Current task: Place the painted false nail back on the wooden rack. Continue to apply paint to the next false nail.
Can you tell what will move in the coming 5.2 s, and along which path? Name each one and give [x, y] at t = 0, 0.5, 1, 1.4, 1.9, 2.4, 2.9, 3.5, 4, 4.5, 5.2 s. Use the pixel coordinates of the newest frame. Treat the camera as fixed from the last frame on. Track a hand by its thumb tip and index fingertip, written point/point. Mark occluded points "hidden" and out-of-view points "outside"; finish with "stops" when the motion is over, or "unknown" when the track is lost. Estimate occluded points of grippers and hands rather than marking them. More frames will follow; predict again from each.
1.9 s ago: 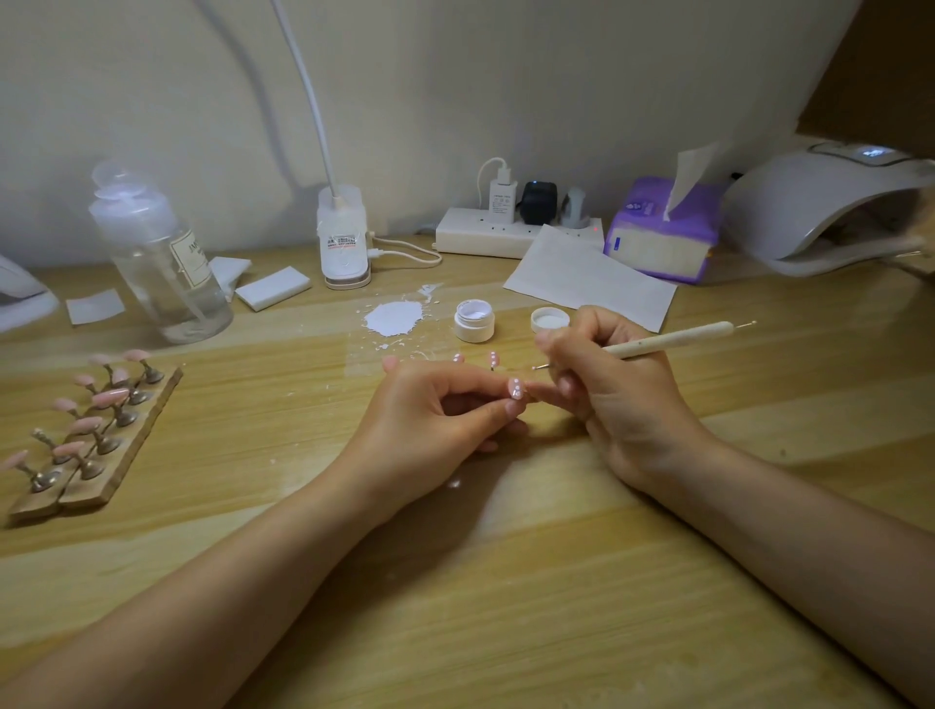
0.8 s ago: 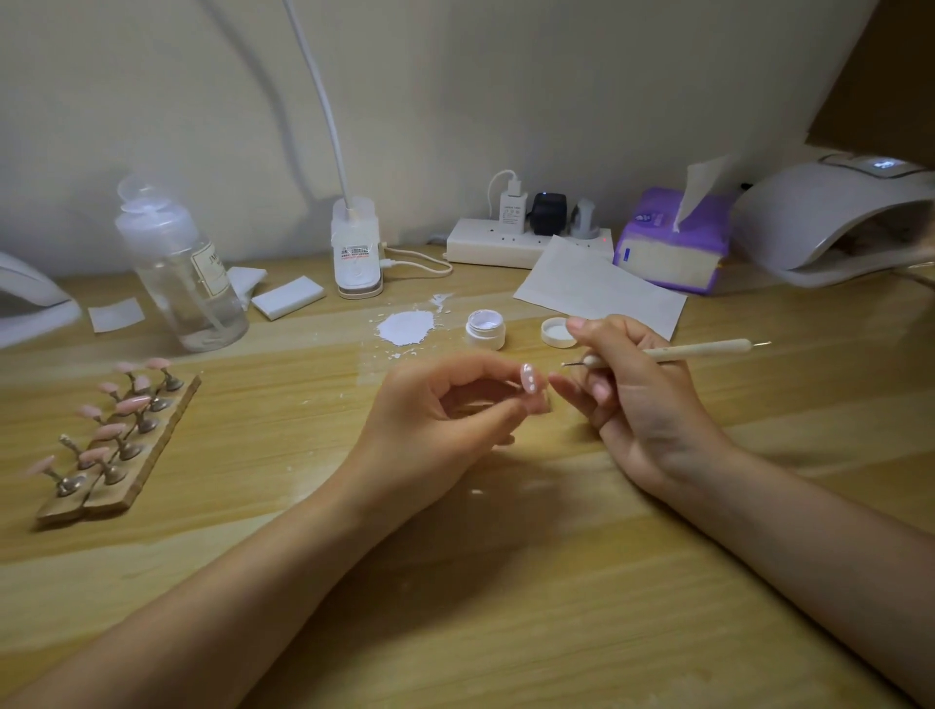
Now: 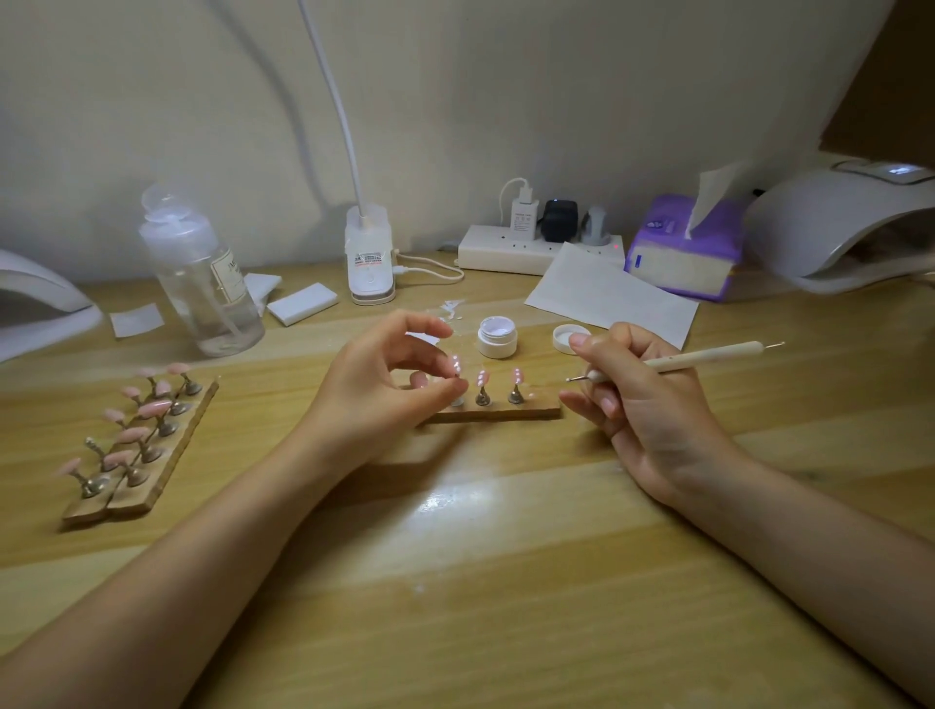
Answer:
white dotting pen: [675, 361] [673, 361] [674, 362] [673, 362] [684, 360] [672, 279] [570, 287] [549, 293] [548, 293] [595, 283] [671, 375]
pink false nail on metal stand: [418, 383] [418, 383] [418, 382] [434, 325] [556, 430] [546, 432] [544, 427] stops
left hand: [465, 381]/[455, 337] [467, 400]/[469, 349] [435, 398]/[427, 393] [447, 335]/[449, 336] [572, 443]/[573, 441] [559, 441]/[565, 440] [553, 435]/[560, 434] [555, 433]/[560, 435] [554, 433]/[563, 435] [553, 431]/[563, 433] [553, 430]/[567, 428]
right hand: [565, 330]/[614, 365] [561, 332]/[612, 368] [559, 333]/[611, 367] [560, 330]/[612, 366] [581, 310]/[619, 354] [570, 226]/[583, 293] [489, 264]/[526, 309] [483, 280]/[517, 317] [481, 280]/[514, 317] [518, 243]/[545, 297] [540, 350]/[593, 397]

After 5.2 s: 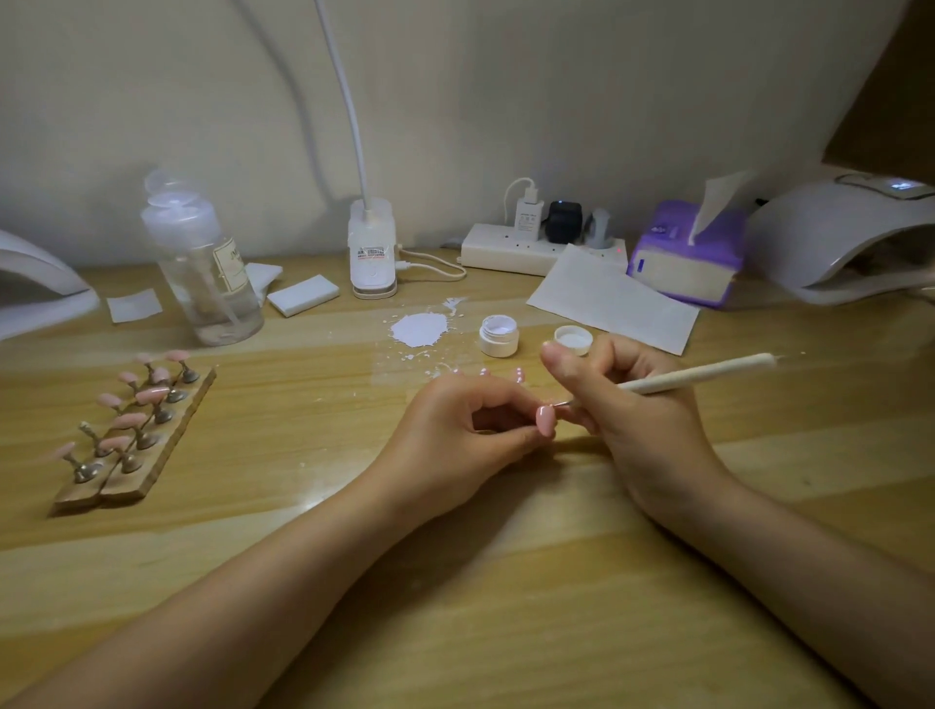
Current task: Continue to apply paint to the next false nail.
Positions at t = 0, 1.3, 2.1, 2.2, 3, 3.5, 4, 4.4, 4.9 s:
right hand: [545, 349]/[596, 398] [539, 379]/[588, 397] [542, 381]/[589, 395] [541, 380]/[591, 395] [539, 381]/[588, 392] [552, 377]/[600, 395] [543, 389]/[590, 401] stops

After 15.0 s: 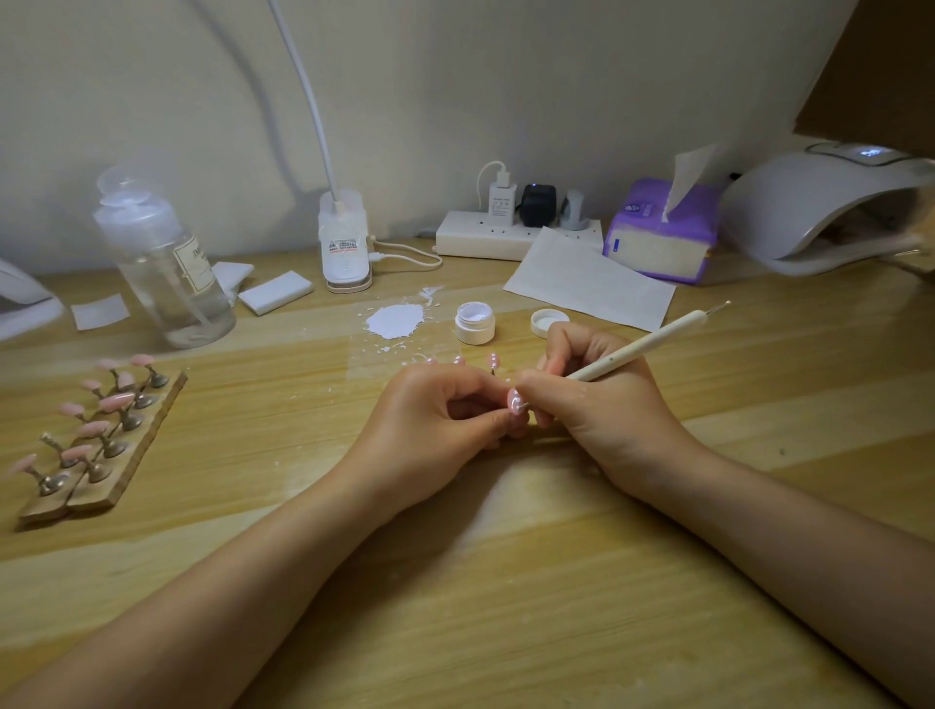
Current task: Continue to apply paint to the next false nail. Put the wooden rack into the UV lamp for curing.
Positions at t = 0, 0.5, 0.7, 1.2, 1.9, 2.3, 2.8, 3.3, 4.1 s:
white dotting pen: [625, 354] [627, 352] [625, 353] [626, 353] [625, 353] [652, 343] [655, 346] [653, 348] [610, 365]
pink false nail on metal stand: [516, 402] [516, 401] [516, 401] [515, 402] [517, 400] [523, 400] [376, 280] [391, 361] [392, 371]
left hand: [526, 416]/[540, 411] [526, 415]/[542, 412] [527, 416]/[541, 413] [526, 415]/[541, 412] [526, 415]/[538, 413] [535, 405]/[540, 406] [399, 281]/[391, 258] [403, 370]/[399, 330] [413, 387]/[404, 338]
right hand: [501, 383]/[553, 386] [502, 385]/[553, 387] [502, 386]/[552, 388] [503, 384]/[554, 386] [504, 384]/[554, 386] [532, 319]/[586, 361] [540, 316]/[589, 352] [531, 328]/[580, 358] [540, 335]/[543, 320]

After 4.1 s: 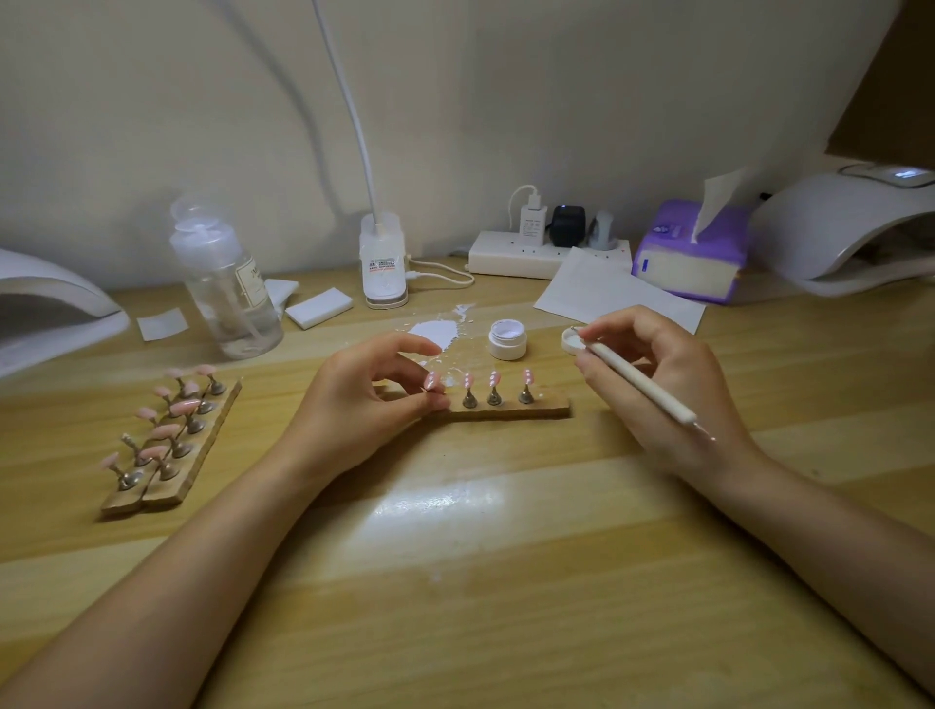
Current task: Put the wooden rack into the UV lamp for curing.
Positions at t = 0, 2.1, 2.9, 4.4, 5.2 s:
white dotting pen: [640, 383] [556, 419] stops
small wooden nail rack: [495, 408] outside [870, 271] hidden hidden
left hand: [451, 400]/[445, 353] [747, 285]/[771, 259] [821, 301]/[838, 277] [875, 163]/[929, 100] [509, 291]/[531, 298]
right hand: [573, 353]/[577, 339] outside [874, 265]/[878, 264] [874, 265]/[864, 261] [862, 88]/[846, 63]

